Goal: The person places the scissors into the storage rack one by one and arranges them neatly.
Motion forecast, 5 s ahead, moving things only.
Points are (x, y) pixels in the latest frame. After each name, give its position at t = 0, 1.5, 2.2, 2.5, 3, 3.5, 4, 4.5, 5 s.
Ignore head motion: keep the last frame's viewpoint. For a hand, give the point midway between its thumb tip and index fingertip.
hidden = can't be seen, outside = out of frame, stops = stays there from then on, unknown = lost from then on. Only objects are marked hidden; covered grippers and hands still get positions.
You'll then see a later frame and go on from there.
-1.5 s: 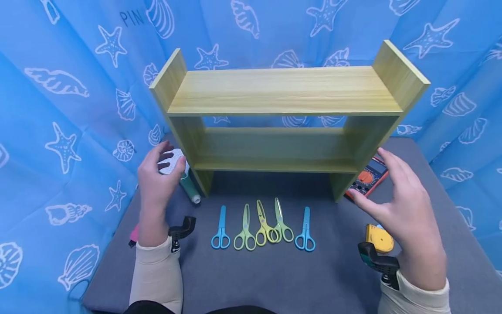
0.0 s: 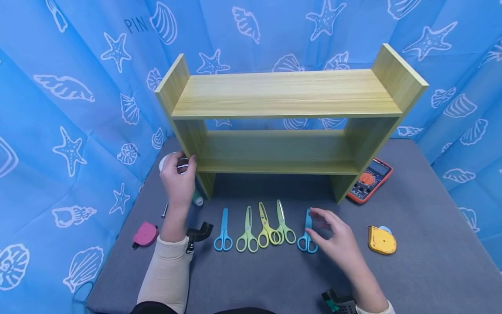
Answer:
blue scissors: (307, 233) (323, 228) (350, 178) (354, 142) (327, 73) (241, 52) (193, 86) (190, 91) (191, 91)
right hand: (314, 221) (339, 239) (369, 192) (373, 155) (346, 83) (260, 58) (211, 91) (204, 93) (239, 90)

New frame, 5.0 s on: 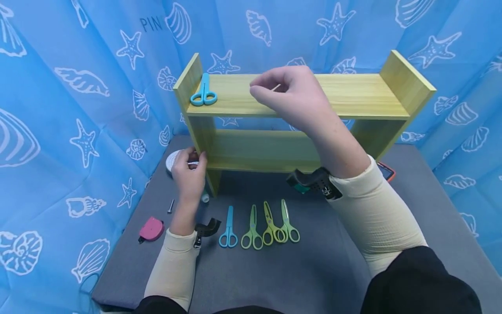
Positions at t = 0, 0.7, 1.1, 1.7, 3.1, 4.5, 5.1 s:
light green scissors: (286, 224) (286, 224) (286, 224) (286, 224) (337, 203) (255, 75) (233, 90)
right hand: (256, 89) (326, 166) (319, 209) (301, 228) (357, 213) (272, 83) (255, 96)

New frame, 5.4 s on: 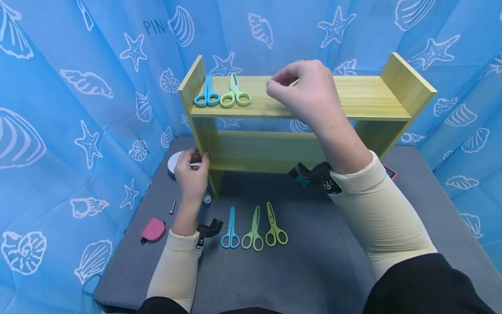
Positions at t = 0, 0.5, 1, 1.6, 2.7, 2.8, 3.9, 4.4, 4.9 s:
yellow scissors: (273, 227) (273, 227) (273, 227) (273, 227) (284, 229) (288, 228) (351, 195) (353, 130) hidden
right hand: (276, 85) (320, 108) (360, 171) (314, 228) (299, 238) (304, 238) (372, 208) (379, 142) unknown

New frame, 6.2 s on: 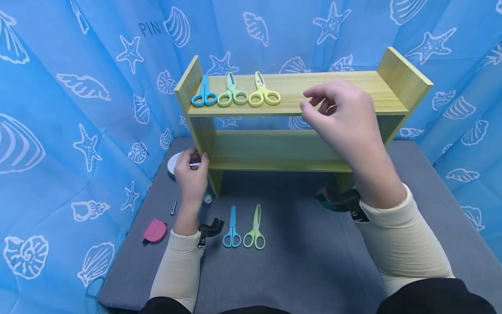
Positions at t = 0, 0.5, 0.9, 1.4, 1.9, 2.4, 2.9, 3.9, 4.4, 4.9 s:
light green scissors: (256, 229) (256, 229) (256, 229) (256, 229) (255, 229) (273, 231) (310, 222) (370, 118) (310, 86) (296, 91)
right hand: (310, 100) (331, 160) (306, 210) (272, 234) (268, 239) (289, 241) (325, 233) (393, 133) (333, 92) (319, 87)

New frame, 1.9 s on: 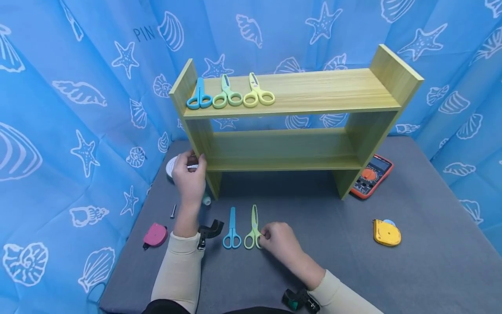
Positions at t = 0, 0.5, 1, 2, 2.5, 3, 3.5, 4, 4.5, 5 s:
light green scissors: (254, 229) (272, 231) (308, 220) (362, 115) (303, 86) (289, 90) stops
right hand: (268, 238) (288, 240) (324, 230) (385, 129) (325, 90) (312, 86) (334, 105) (325, 162) (287, 200) (245, 234)

